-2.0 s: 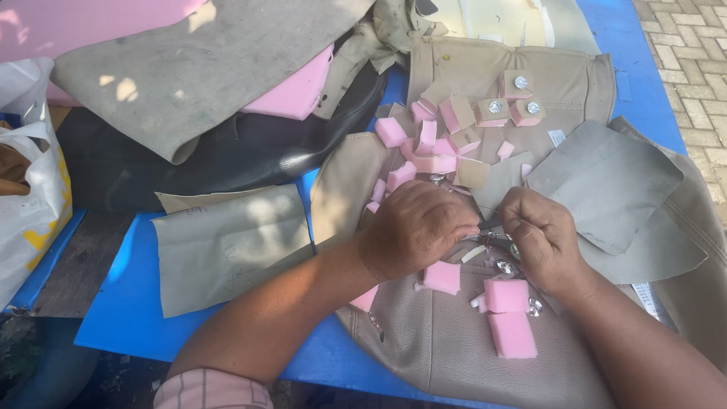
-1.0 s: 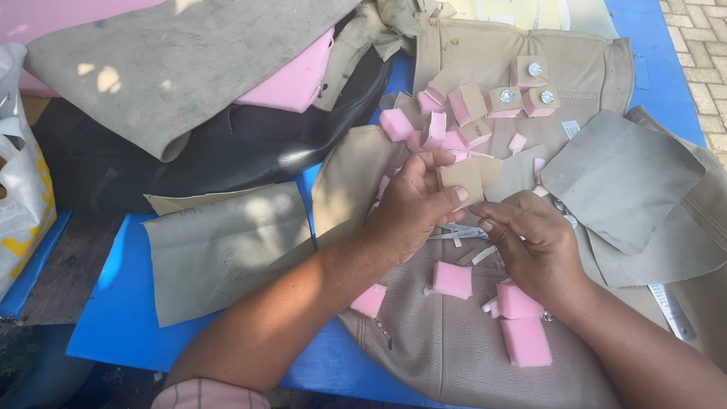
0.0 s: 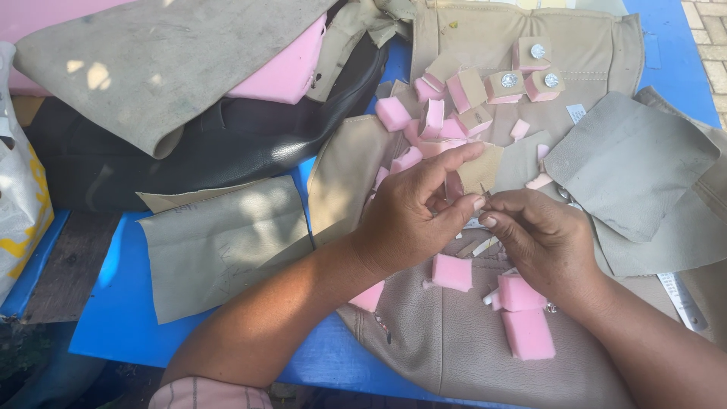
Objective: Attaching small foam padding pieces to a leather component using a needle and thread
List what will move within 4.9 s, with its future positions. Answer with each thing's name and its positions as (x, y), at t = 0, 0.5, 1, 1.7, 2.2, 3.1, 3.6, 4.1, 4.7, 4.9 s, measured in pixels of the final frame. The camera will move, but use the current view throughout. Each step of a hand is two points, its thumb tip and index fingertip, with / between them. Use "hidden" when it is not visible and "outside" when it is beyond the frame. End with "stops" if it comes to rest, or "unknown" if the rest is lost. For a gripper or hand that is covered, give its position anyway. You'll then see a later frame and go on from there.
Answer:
tan leather and pink foam pad: (473, 174) (476, 165) (457, 166) (493, 189) (468, 164) (467, 165) (463, 168) (468, 177) stops
sewing needle with thread: (484, 192) (487, 190) (487, 188) (492, 191) (495, 193) (490, 191) (488, 194) (483, 197) (487, 187) (505, 198)
left hand: (476, 198)/(478, 149) (478, 195)/(491, 161) (465, 180)/(474, 157) (497, 204)/(488, 174) (450, 183)/(456, 145) (461, 175)/(477, 162) (457, 190)/(479, 160) (459, 189)/(465, 169) (456, 190)/(456, 156) (455, 190)/(456, 173)
right hand: (489, 217)/(488, 211) (488, 218)/(479, 207) (504, 205)/(485, 202) (496, 208)/(517, 189) (514, 184)/(503, 179) (506, 198)/(496, 196) (510, 205)/(499, 199) (499, 209)/(493, 202) (504, 201)/(496, 196) (532, 201)/(514, 198)

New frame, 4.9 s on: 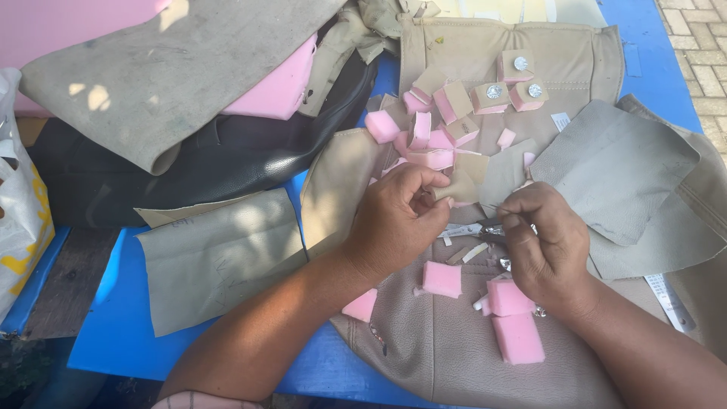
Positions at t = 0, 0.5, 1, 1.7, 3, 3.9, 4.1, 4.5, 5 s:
tan leather and pink foam pad: (456, 187) (462, 222) (466, 221) (452, 200) (454, 196) (449, 187) (451, 189) (445, 187) (454, 191)
sewing needle with thread: (488, 206) hidden hidden hidden hidden (474, 201) (475, 202) (460, 202) (461, 208)
left hand: (441, 199)/(441, 183) (452, 220)/(459, 212) (465, 229)/(471, 212) (442, 201)/(439, 192) (439, 197)/(436, 190) (435, 190)/(432, 181) (436, 191)/(433, 183) (434, 189)/(430, 182) (437, 195)/(435, 203)
right hand: (514, 208)/(497, 205) (473, 218)/(472, 211) (482, 216)/(482, 216) (495, 212)/(482, 213) (476, 217)/(470, 206) (485, 209)/(479, 209) (487, 202)/(482, 202) (477, 215)/(473, 208) (473, 217)/(466, 216)

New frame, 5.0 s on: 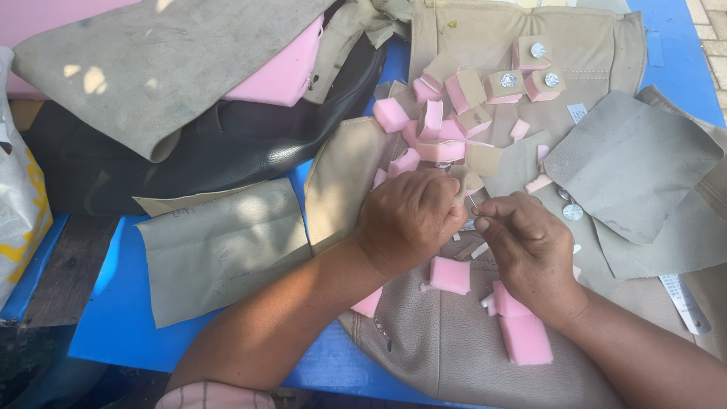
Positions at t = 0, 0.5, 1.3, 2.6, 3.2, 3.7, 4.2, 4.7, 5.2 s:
tan leather and pink foam pad: (466, 184) (471, 186) (448, 164) (479, 203) (477, 177) (475, 178) (481, 185) (487, 211) (462, 177)
sewing needle with thread: (471, 201) (474, 200) (498, 178) hidden (519, 162) (510, 168) (501, 175) (491, 181) (507, 185)
left hand: (448, 188)/(446, 196) (453, 190)/(453, 200) (429, 173)/(435, 150) (479, 209)/(482, 199) (465, 195)/(462, 173) (464, 197)/(454, 179) (469, 201)/(460, 187) (497, 232)/(485, 171) (463, 193)/(452, 147)
right hand: (483, 211)/(476, 210) (482, 208)/(474, 209) (505, 207)/(503, 206) (504, 206)/(505, 198) (518, 194)/(534, 178) (510, 205)/(538, 174) (487, 221)/(522, 176) (483, 225)/(496, 212) (506, 219)/(521, 171)

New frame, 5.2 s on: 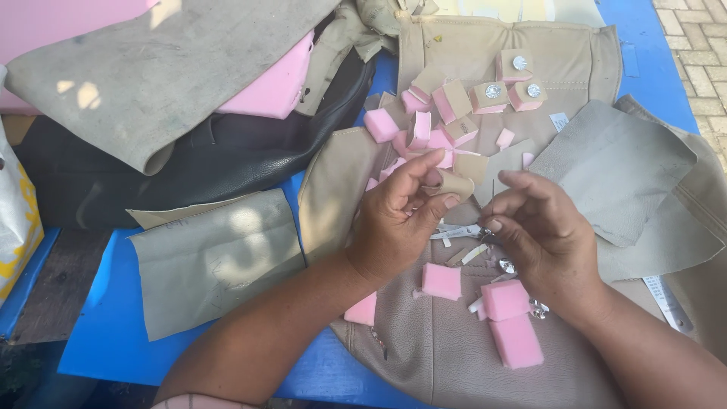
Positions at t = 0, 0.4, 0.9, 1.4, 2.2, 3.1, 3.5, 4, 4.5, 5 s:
tan leather and pink foam pad: (450, 184) (448, 194) (445, 199) (461, 206) (463, 210) (469, 206) (470, 213) (441, 186) (461, 195) (471, 201)
sewing needle with thread: (493, 191) (476, 204) (464, 214) (464, 227) hidden hidden hidden (464, 187) stops
left hand: (451, 200)/(439, 156) (451, 200)/(442, 184) (444, 198)/(442, 192) (455, 205)/(459, 201) (461, 207)/(461, 206) (462, 196)/(466, 196) (462, 197)/(467, 198) (442, 176)/(446, 167) (458, 189)/(461, 183) (466, 194)/(469, 192)
right hand: (493, 224)/(506, 178) (483, 223)/(478, 217) (469, 231)/(462, 222) (470, 235)/(460, 234) (470, 230)/(462, 233) (474, 219)/(469, 227) (471, 214)/(468, 224) (469, 215)/(466, 212) (468, 221)/(464, 229) (477, 211)/(473, 216)

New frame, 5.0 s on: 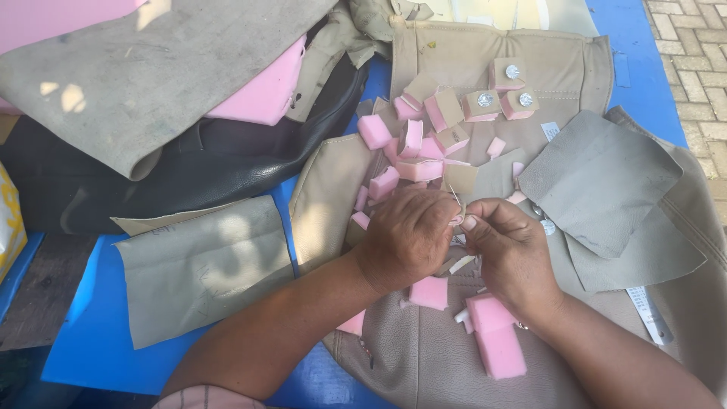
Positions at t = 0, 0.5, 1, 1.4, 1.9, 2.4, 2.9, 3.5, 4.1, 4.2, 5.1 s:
tan leather and pink foam pad: (457, 216) (436, 197) (452, 210) (438, 204) (460, 222) (463, 232) (463, 231) (449, 207) (455, 229) (454, 230) (447, 218)
sewing needle with thread: (456, 198) (448, 197) (458, 186) (458, 189) (478, 186) (514, 144) (556, 95) (477, 109) (575, 48) (606, 50) (454, 165)
left hand: (452, 208)/(455, 206) (433, 197)/(438, 187) (445, 207)/(452, 200) (445, 201)/(450, 187) (458, 221)/(467, 215) (463, 230)/(465, 223) (457, 228)/(468, 218) (447, 215)/(456, 179) (449, 216)/(460, 206) (440, 219)/(459, 208) (435, 219)/(454, 201)
right hand: (465, 221)/(461, 226) (460, 217)/(461, 217) (457, 224)/(449, 240) (497, 177)/(483, 176) (479, 195)/(468, 208) (500, 186)/(493, 189) (549, 115)/(543, 119) (477, 128)/(471, 133) (571, 75)/(574, 80) (603, 73)/(599, 68) (464, 214)/(466, 198)

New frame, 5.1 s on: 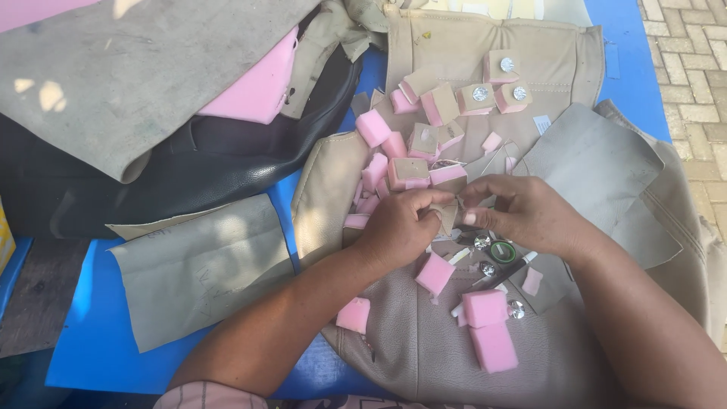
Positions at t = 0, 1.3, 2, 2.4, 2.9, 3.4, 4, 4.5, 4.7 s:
shiny crystal button: (482, 242) (482, 242) (442, 241) (447, 235) (450, 227) (445, 209) (441, 207) stops
left hand: (433, 216)/(451, 198) (436, 224)/(451, 204) (433, 213)/(451, 199) (434, 211)/(445, 195) (447, 238)/(454, 230) (432, 231)/(440, 210) (433, 227)/(442, 205) stops
right hand: (462, 211)/(463, 195) (475, 253)/(466, 236) (448, 256)/(449, 245) (451, 251)/(458, 246) (450, 242)/(456, 241) (450, 218)/(446, 214) (451, 216)/(447, 212) (451, 213)/(445, 213) (450, 220)/(442, 215)

